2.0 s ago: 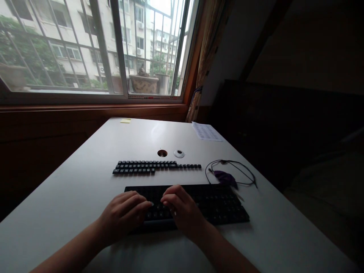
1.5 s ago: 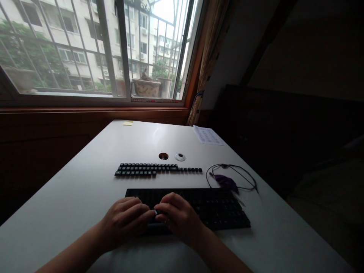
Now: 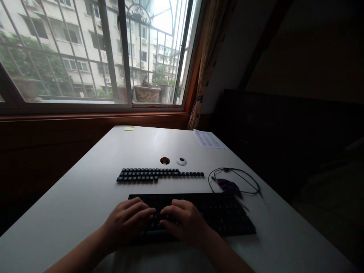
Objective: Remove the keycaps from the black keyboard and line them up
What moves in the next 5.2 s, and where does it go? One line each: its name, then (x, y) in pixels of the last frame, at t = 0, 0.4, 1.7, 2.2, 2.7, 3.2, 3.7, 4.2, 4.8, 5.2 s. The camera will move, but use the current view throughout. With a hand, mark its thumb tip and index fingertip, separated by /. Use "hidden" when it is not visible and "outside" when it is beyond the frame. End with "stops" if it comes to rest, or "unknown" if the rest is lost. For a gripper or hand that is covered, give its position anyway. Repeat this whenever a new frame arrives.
wire keycap puller with black handle: hidden hidden (168, 182) (168, 186) (168, 185) (167, 185) (166, 185) (160, 189) stops
black keycap: (159, 217) (170, 197) (162, 182) (160, 181) (160, 179) (160, 179) (160, 179) hidden hidden hidden
left hand: (148, 216)/(154, 212) (116, 177)/(116, 173) (108, 172)/(105, 169) (111, 173)/(108, 170) (112, 173)/(109, 170) (112, 173)/(110, 170) (120, 178)/(122, 177) stops
right hand: (163, 223)/(163, 214) (173, 200)/(173, 196) (164, 182)/(163, 179) (163, 183)/(161, 183) (166, 183)/(160, 179) (167, 184)/(160, 178) (166, 182)/(159, 176) (161, 189)/(151, 178) stops

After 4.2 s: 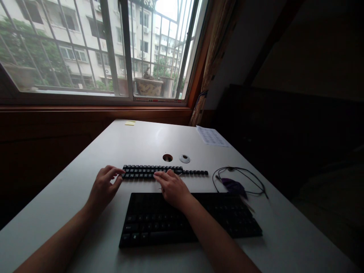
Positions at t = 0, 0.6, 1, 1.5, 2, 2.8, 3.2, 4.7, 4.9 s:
wire keycap puller with black handle: (163, 187) (161, 189) (161, 189) (168, 182) (165, 185) (162, 188) (162, 188) (170, 182) (169, 183)
right hand: (163, 188)/(153, 176) (162, 188)/(152, 177) (162, 188)/(152, 177) (168, 180)/(160, 171) (165, 182)/(158, 175) (161, 187)/(154, 177) (161, 187)/(153, 176) (170, 178)/(165, 174) (169, 179)/(163, 175)

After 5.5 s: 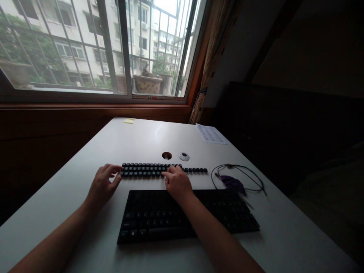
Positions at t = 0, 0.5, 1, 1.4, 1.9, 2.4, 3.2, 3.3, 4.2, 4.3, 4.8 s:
wire keycap puller with black handle: (168, 181) (166, 182) (165, 182) (170, 175) (197, 180) (199, 194) (195, 198) (197, 196) (195, 200) (198, 196) (201, 194)
left hand: (121, 174)/(123, 170) (121, 174)/(123, 170) (120, 174)/(123, 170) (121, 175)/(124, 171) (131, 184)/(137, 181) (140, 201)/(145, 203) stops
right hand: (167, 178)/(162, 175) (166, 179)/(160, 172) (166, 179)/(158, 172) (170, 172)/(165, 165) (198, 162)/(192, 172) (198, 182)/(199, 197) (190, 190)/(195, 204) (192, 187)/(195, 201) (189, 192)/(195, 204) (192, 188)/(195, 201) (197, 184)/(195, 197)

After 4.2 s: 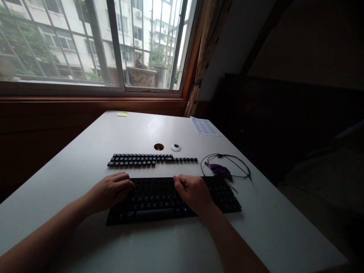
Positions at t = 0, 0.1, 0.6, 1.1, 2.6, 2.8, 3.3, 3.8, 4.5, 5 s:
wire keycap puller with black handle: (181, 185) (184, 182) (187, 180) (165, 194) (162, 195) (161, 196) (161, 195) (162, 192) (169, 186) (164, 197)
black keycap: (176, 192) (176, 192) (182, 189) (153, 200) (148, 202) (148, 202) (149, 201) (151, 198) (145, 190) (144, 194)
left hand: (129, 188)/(134, 189) (128, 188)/(134, 190) (129, 189)/(134, 189) (142, 206)/(154, 201) (143, 204)/(146, 200) (142, 203)/(145, 200) (142, 208)/(149, 205) (144, 208)/(152, 204) (141, 195)/(144, 188) (142, 197)/(144, 188)
right hand: (176, 178)/(181, 189) (179, 174)/(182, 186) (183, 170)/(182, 182) (168, 181)/(165, 192) (163, 183)/(159, 191) (162, 184)/(158, 192) (163, 183)/(158, 191) (164, 181)/(159, 189) (172, 181)/(165, 188) (159, 193)/(155, 193)

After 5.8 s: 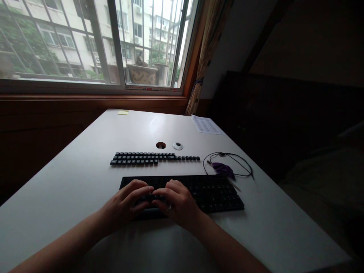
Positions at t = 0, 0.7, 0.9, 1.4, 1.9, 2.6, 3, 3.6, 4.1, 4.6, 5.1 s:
wire keycap puller with black handle: (169, 204) (173, 166) (169, 165) (169, 166) (167, 166) (167, 169) stops
black keycap: (152, 197) (165, 166) (163, 166) (163, 167) (162, 166) (160, 163) stops
left hand: (146, 202)/(151, 189) (108, 157)/(106, 154) (106, 157)/(102, 154) (109, 158)/(103, 155) stops
right hand: (154, 202)/(155, 196) (168, 168)/(167, 166) (165, 167)/(165, 165) (165, 167)/(165, 166) (165, 167)/(164, 163) (166, 168)/(161, 162) stops

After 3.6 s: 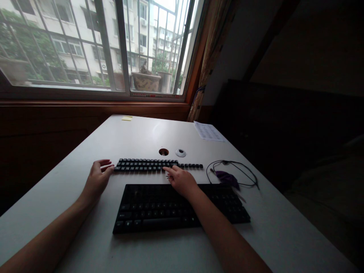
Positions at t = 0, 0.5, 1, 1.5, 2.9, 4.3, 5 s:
wire keycap puller with black handle: (169, 177) (169, 176) (169, 176) (170, 177) (191, 168) (196, 190) (198, 189)
left hand: (115, 166)/(110, 162) (116, 166)/(110, 162) (115, 166)/(110, 161) (115, 166)/(110, 161) (126, 176)/(129, 175) (142, 207)/(145, 210) (141, 206)/(146, 208)
right hand: (171, 177)/(164, 168) (170, 177)/(164, 168) (170, 177)/(164, 168) (170, 176)/(164, 167) (193, 155)/(188, 161) (198, 176)/(196, 185) (198, 178)/(198, 188)

